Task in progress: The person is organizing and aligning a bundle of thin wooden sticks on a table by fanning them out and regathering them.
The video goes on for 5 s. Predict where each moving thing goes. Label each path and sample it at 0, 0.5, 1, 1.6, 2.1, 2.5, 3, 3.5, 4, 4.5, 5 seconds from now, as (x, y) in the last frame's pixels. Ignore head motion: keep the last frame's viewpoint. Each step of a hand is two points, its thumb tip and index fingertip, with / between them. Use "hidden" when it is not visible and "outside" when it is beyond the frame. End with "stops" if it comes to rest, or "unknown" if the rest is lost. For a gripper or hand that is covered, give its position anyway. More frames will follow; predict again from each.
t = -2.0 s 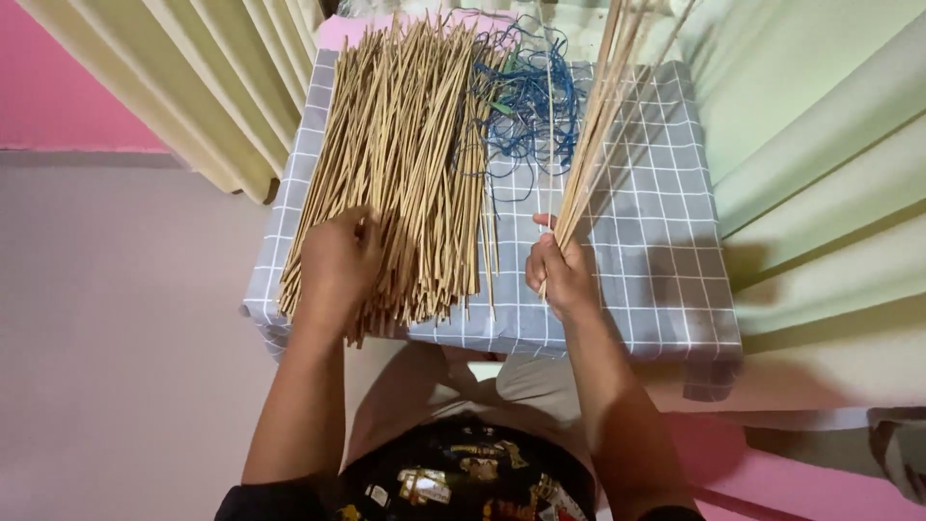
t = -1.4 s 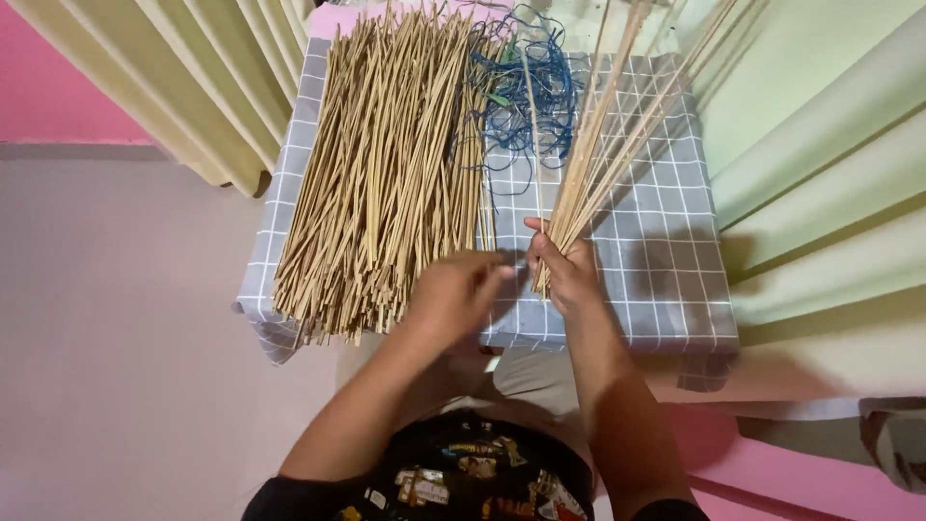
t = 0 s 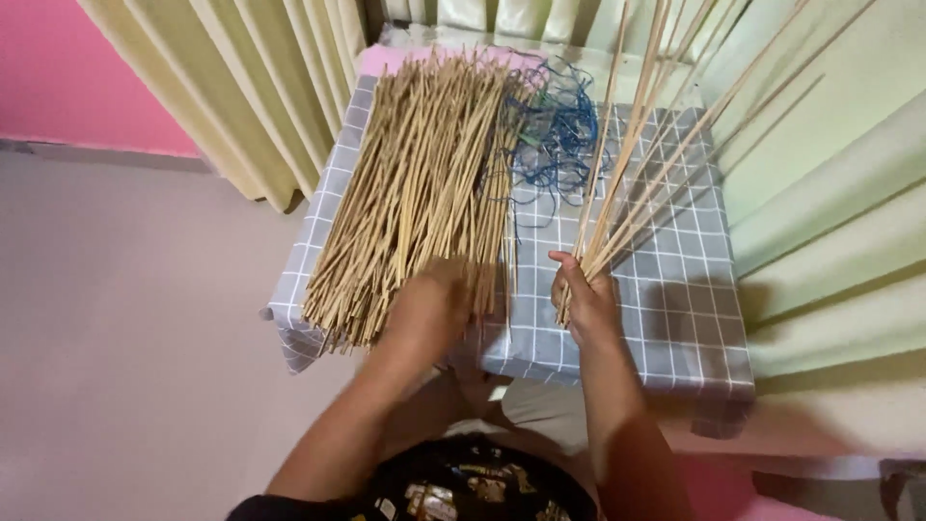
bundle of thin wooden sticks: (634, 159) (638, 155) (621, 166) (635, 172) (621, 176) (617, 172) (602, 172) (643, 166) (672, 166) (654, 168) (629, 189)
left hand: (461, 296)/(464, 284) (380, 247)/(377, 238) (544, 311)/(544, 299) (392, 235)/(397, 221) (489, 269)/(488, 263) (546, 310)/(544, 303) (542, 305)/(534, 301) (553, 294)/(560, 285) (524, 279)/(533, 274) (377, 244)/(377, 236) (527, 301)/(528, 293)
right hand: (570, 257)/(552, 255) (566, 258)/(547, 258) (545, 272)/(538, 271) (566, 258)/(547, 265) (562, 257)/(542, 266) (561, 257)/(534, 270) (549, 262)/(531, 281) (565, 260)/(542, 257) (577, 258)/(547, 260) (579, 254)/(546, 261) (562, 260)/(541, 275)

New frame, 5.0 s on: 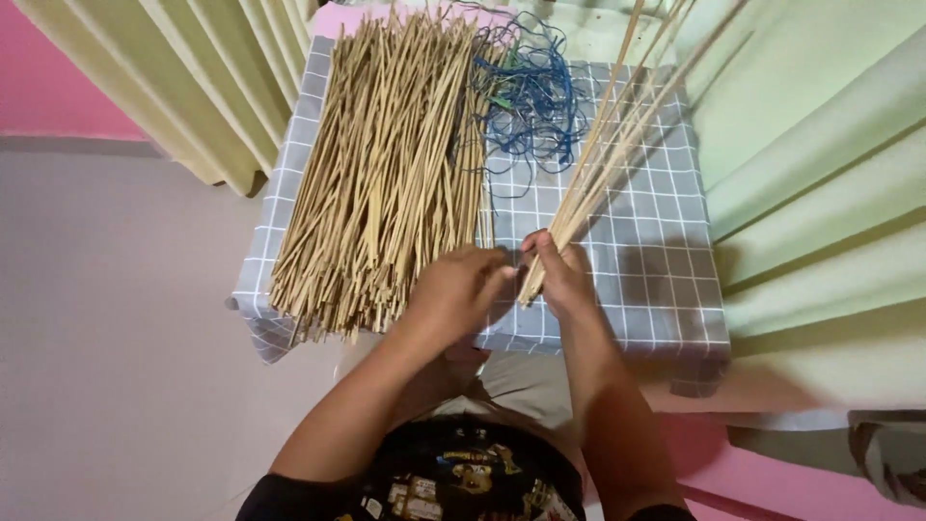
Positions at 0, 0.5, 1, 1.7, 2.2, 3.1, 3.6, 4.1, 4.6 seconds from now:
bundle of thin wooden sticks: (608, 152) (569, 151) (602, 146) (563, 145) (607, 135) (586, 146) (584, 129) (594, 134) (582, 136)
left hand: (506, 276)/(506, 267) (503, 289)/(505, 285) (374, 229)/(372, 230) (501, 293)/(505, 288) (383, 233)/(372, 242) (517, 276)/(520, 284) (382, 213)/(377, 222) (488, 265)/(492, 255) (527, 276)/(531, 274)
right hand: (540, 230)/(519, 247) (531, 241)/(518, 258) (544, 229)/(529, 244) (524, 246)/(507, 259) (556, 224)/(531, 226) (545, 232)/(517, 233) (549, 229)/(543, 217) (543, 236)/(530, 224) (535, 240)/(521, 229)

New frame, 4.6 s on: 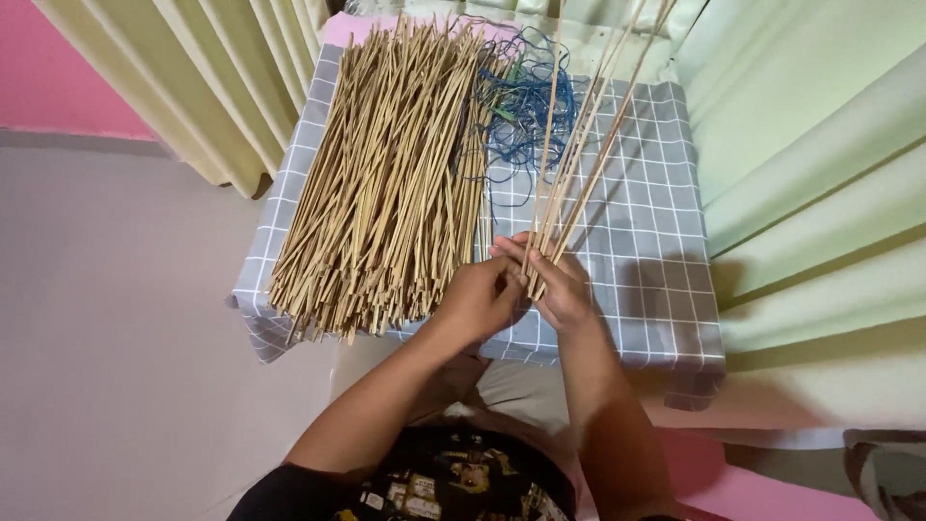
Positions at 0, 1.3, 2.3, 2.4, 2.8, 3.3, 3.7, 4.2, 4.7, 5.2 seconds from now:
bundle of thin wooden sticks: (579, 148) (603, 145) (631, 148) (630, 146) (595, 149) (589, 142) (596, 147) (593, 153) (601, 152) (592, 134)
left hand: (522, 282)/(526, 281) (532, 278)/(527, 276) (390, 242)/(386, 227) (445, 261)/(443, 247) (510, 286)/(511, 283) (388, 229)/(383, 228) (518, 281)/(516, 268) (511, 274)/(513, 271) (388, 238)/(383, 244) (540, 277)/(546, 270)
right hand: (531, 248)/(517, 236) (533, 254)/(520, 265) (540, 243)/(526, 244) (539, 243)/(526, 242) (537, 244)/(517, 238) (556, 232)/(540, 221) (554, 237)/(534, 228) (557, 234)/(537, 224) (571, 230)/(547, 221) (550, 238)/(522, 222)

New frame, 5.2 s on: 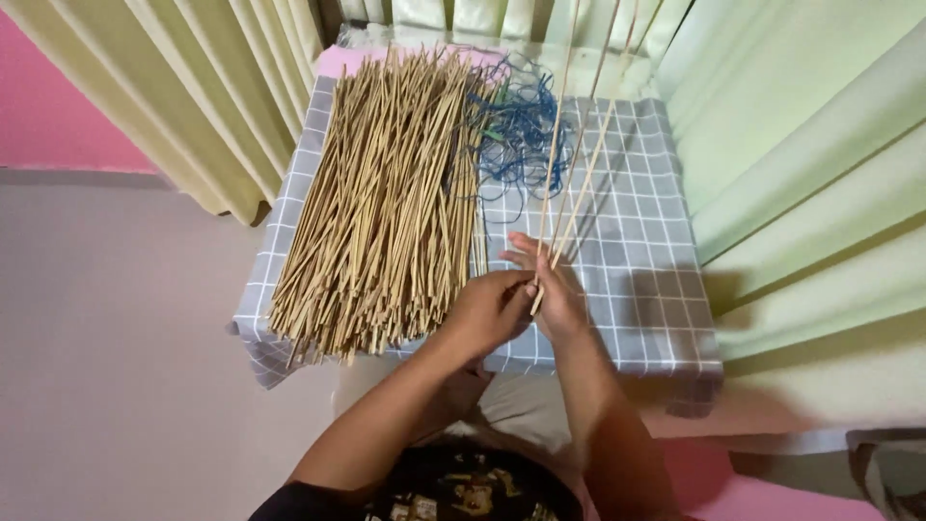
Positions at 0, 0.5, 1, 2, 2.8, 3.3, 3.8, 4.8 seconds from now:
bundle of thin wooden sticks: (576, 152) (591, 157) (608, 149) (560, 161) (468, 195) (469, 214) (464, 254) hidden
left hand: (533, 290)/(539, 283) (404, 242)/(410, 237) (419, 280)/(417, 264) (295, 239)/(305, 230) (288, 255)/(288, 251) (273, 243)/(262, 225) (291, 245)/(292, 221) (270, 236)/(286, 240)
right hand: (542, 252)/(514, 238) (556, 248)/(538, 233) (554, 249)/(526, 242) (558, 249)/(536, 236) (502, 296)/(490, 269) (502, 332)/(485, 303) (511, 358)/(486, 326) (553, 261)/(547, 234)

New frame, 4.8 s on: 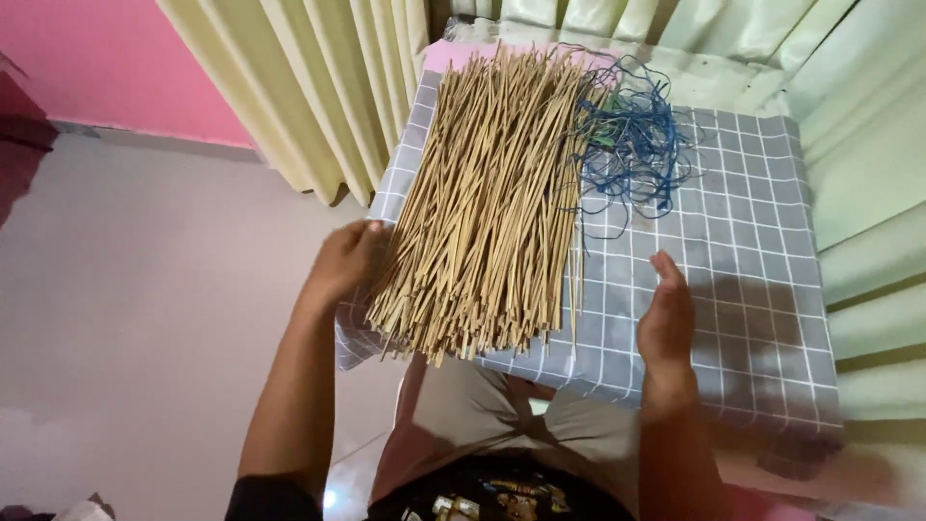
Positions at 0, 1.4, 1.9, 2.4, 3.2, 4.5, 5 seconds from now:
bundle of thin wooden sticks: hidden (405, 207) (404, 204) (405, 190) (395, 161) (386, 199) (384, 187)
left hand: (387, 231)/(395, 233) (432, 189)/(416, 190) (424, 194)/(412, 195) (426, 182)/(406, 188) (415, 170)/(404, 174) (411, 207)/(401, 218) (405, 217)/(397, 208)

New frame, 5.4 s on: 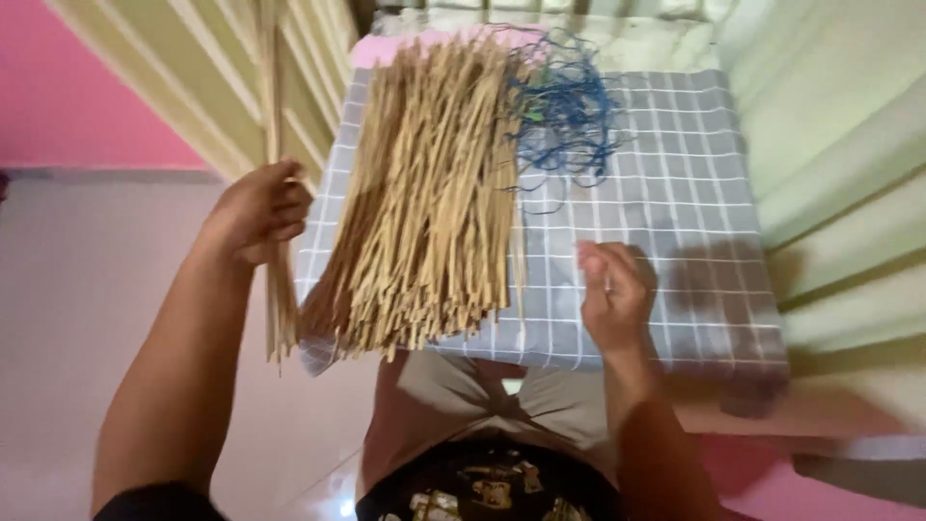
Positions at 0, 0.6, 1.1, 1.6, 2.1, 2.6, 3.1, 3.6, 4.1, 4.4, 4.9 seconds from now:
bundle of thin wooden sticks: (275, 159) (259, 166) (268, 162) (340, 162) (293, 154) (245, 125) (288, 138) (433, 156) (466, 165) (461, 161) (439, 154)
single thin wooden stick: hidden hidden hidden hidden hidden hidden hidden hidden hidden (517, 166) (621, 234)
left hand: (295, 160)/(303, 175) (278, 172)/(282, 190) (287, 166)/(292, 183) (349, 152)/(364, 179) (314, 156)/(334, 197) (297, 147)/(288, 188) (295, 150)/(335, 202) (456, 225)/(472, 243) (479, 247)/(500, 248) (477, 249)/(495, 243) (449, 257)/(472, 248)
right hand: (591, 262)/(573, 253) (544, 320)/(516, 297) (491, 301)/(472, 270) (413, 328)/(420, 278) (432, 329)/(441, 283) (570, 325)/(571, 295) (518, 284)/(512, 255) (464, 271)/(438, 272) (497, 286)/(483, 303) (504, 289)/(494, 286) (567, 286)/(575, 261)

